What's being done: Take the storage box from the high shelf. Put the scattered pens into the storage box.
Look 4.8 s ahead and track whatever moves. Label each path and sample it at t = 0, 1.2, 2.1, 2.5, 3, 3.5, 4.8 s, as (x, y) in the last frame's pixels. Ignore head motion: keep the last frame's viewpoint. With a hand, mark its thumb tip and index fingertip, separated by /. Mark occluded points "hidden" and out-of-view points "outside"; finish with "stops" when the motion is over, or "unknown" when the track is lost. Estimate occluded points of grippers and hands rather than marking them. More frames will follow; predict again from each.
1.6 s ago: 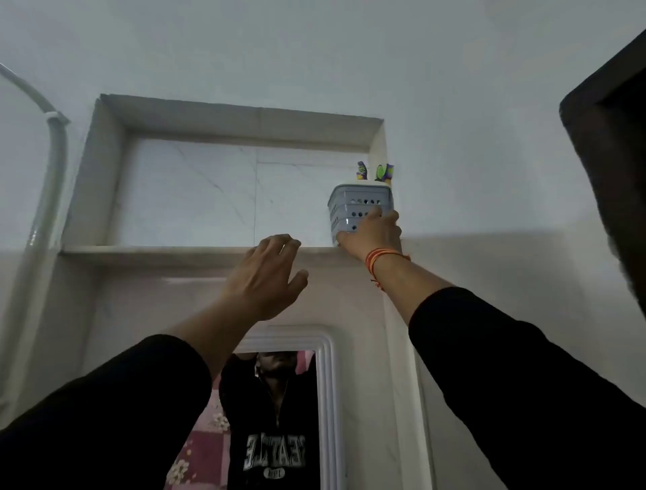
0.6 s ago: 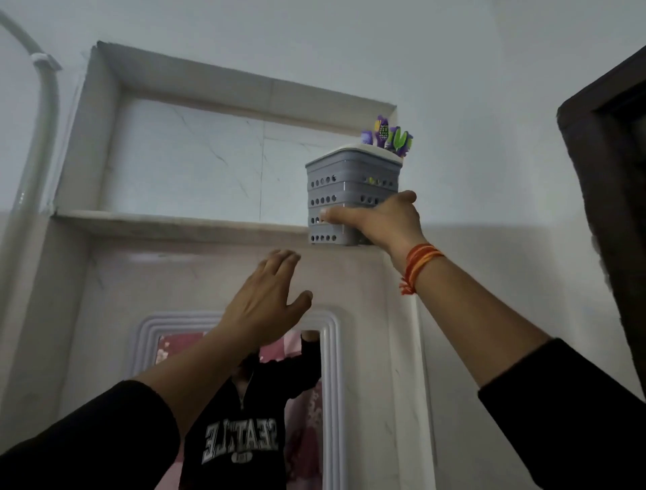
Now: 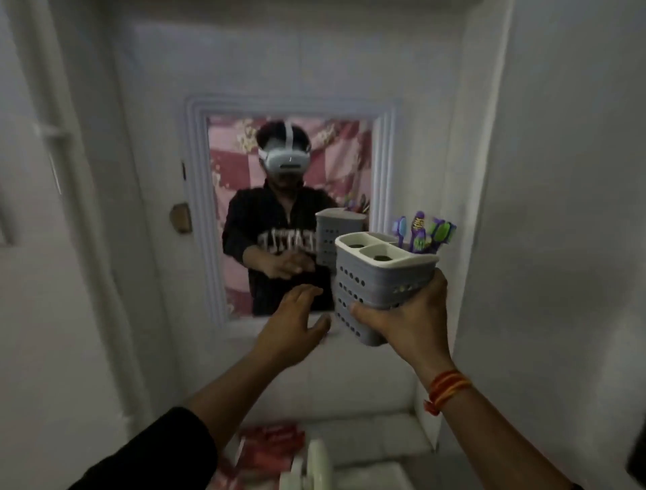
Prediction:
gray perforated storage box with toothbrushes: (384, 283) outside outside outside outside stops
red tube with white cap: hidden (289, 478) (361, 452) (374, 475) (373, 464) stops
small red tube: hidden hidden hidden hidden (291, 459) (314, 442) (362, 473)
left hand: (328, 314)/(319, 287) (297, 477)/(291, 470) (360, 451)/(354, 429) (367, 462)/(365, 460) (295, 455)/(285, 451) (314, 449)/(312, 434) (287, 453)/(285, 450)
right hand: (349, 308)/(411, 261) outside outside outside outside outside outside

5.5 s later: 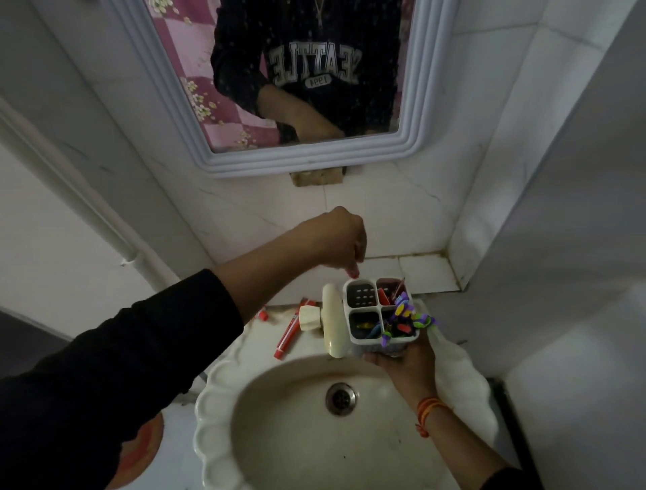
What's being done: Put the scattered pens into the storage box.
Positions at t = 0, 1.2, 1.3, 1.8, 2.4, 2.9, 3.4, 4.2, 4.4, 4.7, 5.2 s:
small red tube: (351, 269) (365, 304) (365, 304) (365, 304) (365, 304) hidden hidden hidden hidden hidden hidden
small red tube: hidden (306, 264) (303, 265) (314, 268) (363, 279) (361, 299) (357, 296) stops
slim red tube with red cap: (290, 333) (290, 333) (290, 333) (290, 333) (290, 333) (290, 333) (290, 333) (299, 285) (312, 257) (369, 293) (369, 336)
left hand: (360, 271)/(358, 256) (294, 270)/(303, 262) (283, 278)/(293, 265) (302, 275)/(303, 264) (365, 255)/(365, 245) (360, 285)/(359, 274) (302, 298)/(288, 308) (304, 268)/(301, 263) (317, 240)/(314, 227) (371, 271)/(371, 259) (367, 305)/(357, 295)
right hand: (359, 356)/(387, 320) (362, 360)/(389, 326) (362, 357)/(386, 328) (361, 358)/(387, 325) (367, 365)/(386, 326) (363, 363)/(384, 325) (366, 361)/(388, 325) (369, 357)/(390, 335) (374, 349)/(383, 330) (367, 365)/(386, 322) (361, 361)/(390, 322)

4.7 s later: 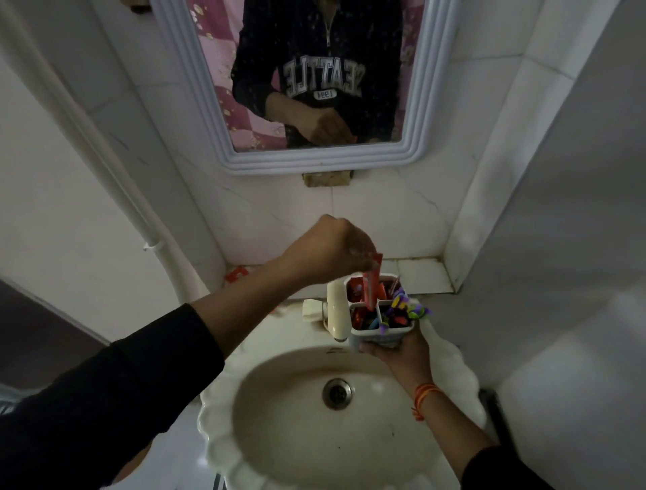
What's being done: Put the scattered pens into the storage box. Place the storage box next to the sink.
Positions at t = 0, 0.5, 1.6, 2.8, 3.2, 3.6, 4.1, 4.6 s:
gray perforated storage box with toothbrushes: (378, 310) (380, 312) (379, 309) (379, 312) (380, 310) (375, 313) (420, 264) (430, 256)
slim red tube with red cap: (371, 282) (369, 324) stops
wide red toothpaste tube: (238, 275) (238, 275) (270, 278) (366, 307) (363, 301) stops
left hand: (375, 261)/(374, 252) (369, 294)/(360, 287) (281, 270)/(277, 271) (372, 287)/(377, 282) (375, 265)/(374, 268) (366, 274)/(352, 281) (399, 232)/(402, 239) (408, 220)/(409, 235)
right hand: (365, 355)/(385, 316) (361, 351)/(388, 316) (355, 347)/(384, 315) (361, 352)/(387, 318) (361, 351)/(387, 318) (363, 351)/(385, 319) (411, 295)/(433, 269) (428, 285)/(453, 264)

